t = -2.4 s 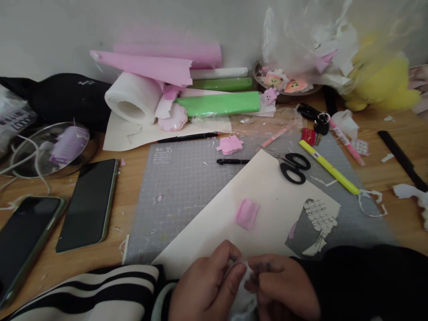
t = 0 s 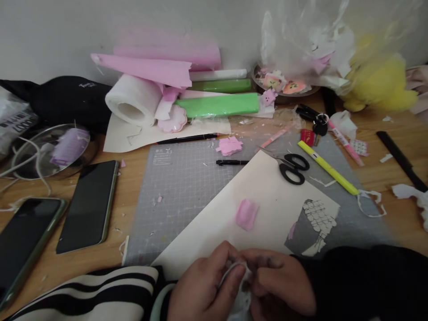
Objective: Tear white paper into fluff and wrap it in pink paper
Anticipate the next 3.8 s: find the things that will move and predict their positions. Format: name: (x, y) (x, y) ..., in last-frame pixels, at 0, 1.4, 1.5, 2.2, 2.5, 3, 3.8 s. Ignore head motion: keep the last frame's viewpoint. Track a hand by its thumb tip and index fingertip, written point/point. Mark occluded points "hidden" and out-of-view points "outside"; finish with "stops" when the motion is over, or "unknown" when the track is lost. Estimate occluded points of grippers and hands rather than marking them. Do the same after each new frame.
white tissue paper sheet: (241, 299) (240, 297) (235, 297) (240, 298) (233, 295) (236, 296) (236, 297)
left hand: (241, 268)/(242, 280) (240, 262)/(241, 278) (236, 256)/(238, 272) (241, 267)/(240, 280) (235, 257)/(235, 272) (238, 261)/(239, 276) (238, 262)/(238, 276)

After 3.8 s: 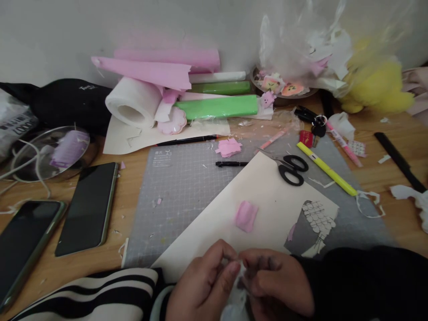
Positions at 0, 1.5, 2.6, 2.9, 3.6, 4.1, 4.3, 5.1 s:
right hand: (254, 290)/(245, 286) (249, 296)/(244, 297) (247, 292)/(249, 294) (249, 295)/(251, 296) (258, 267)/(253, 269) (254, 254)/(248, 254) (250, 292)/(245, 281) (254, 251)/(260, 262)

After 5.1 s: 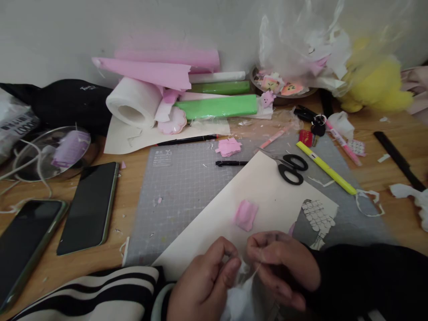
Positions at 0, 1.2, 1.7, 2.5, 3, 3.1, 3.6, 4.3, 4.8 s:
white tissue paper sheet: (241, 296) (242, 296) (241, 297) (242, 297) (249, 304) (246, 303) (244, 297) (251, 297) (238, 281)
small tuft of white paper fluff: hidden hidden hidden hidden (248, 249) (249, 256) (241, 265) hidden hidden
left hand: (236, 258)/(236, 271) (238, 263)/(239, 273) (239, 263)/(238, 273) (240, 264)/(239, 276) (248, 277)/(232, 305) (245, 274)/(241, 266) (242, 268)/(244, 280) (249, 280)/(249, 281) (236, 283)/(238, 232)
right hand: (254, 249)/(260, 260) (243, 276)/(252, 281) (252, 294)/(248, 298) (248, 266)/(245, 270) (248, 243)/(242, 255) (249, 249)/(245, 255) (259, 240)/(244, 249) (248, 265)/(252, 275) (256, 220)/(255, 224)

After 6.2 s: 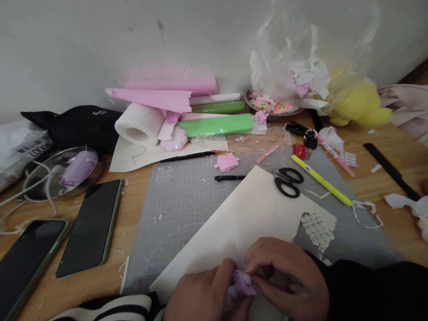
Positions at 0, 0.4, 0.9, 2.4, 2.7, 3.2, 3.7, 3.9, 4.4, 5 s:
white tissue paper sheet: (230, 299) (229, 300) (230, 299) hidden (229, 295) (236, 301) (234, 298) (234, 301) outside outside
small curled pink paper piece: (243, 285) (243, 284) (242, 284) (242, 285) (238, 264) (243, 233) (250, 228) stops
right hand: (253, 274)/(248, 280) (256, 284)/(248, 283) (251, 297)/(245, 290) (252, 307)/(244, 293) (248, 265)/(247, 267) (251, 247)/(253, 233) (244, 318)/(242, 276) (241, 297)/(245, 291) (237, 281)/(246, 282) outside

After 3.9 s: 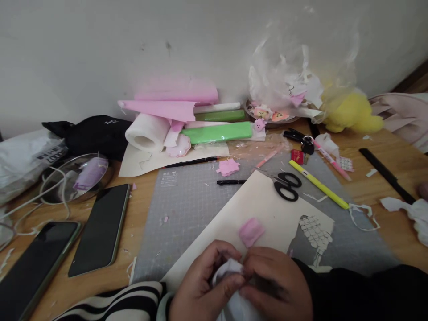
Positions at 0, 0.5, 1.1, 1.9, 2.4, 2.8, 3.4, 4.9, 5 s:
white tissue paper sheet: (235, 296) outside outside (237, 316) (230, 303) (238, 298) (234, 297) (232, 296) (233, 301)
left hand: (242, 275)/(239, 264) (245, 264)/(238, 281) (231, 254)/(229, 269) (235, 243)/(235, 249) (236, 250)/(232, 241) (248, 281)/(236, 272) (234, 255)/(235, 266) (251, 299)/(233, 258) (250, 297)/(233, 258)
right hand: (242, 292)/(246, 288) (238, 278)/(247, 280) outside (240, 265)/(242, 272) (238, 270)/(242, 265) (244, 266)/(244, 266) (251, 275)/(248, 272) (244, 278)/(239, 268) (247, 276)/(241, 269)

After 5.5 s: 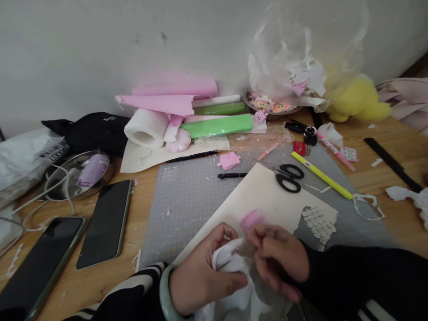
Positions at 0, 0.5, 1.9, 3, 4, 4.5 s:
white tissue paper sheet: (241, 288) (237, 291) (239, 267) (239, 271) stops
right hand: (255, 255)/(247, 247) (249, 259)/(243, 252) (250, 252)/(246, 251) (246, 255)/(243, 254) (249, 257)/(244, 252) (250, 253)/(247, 245)

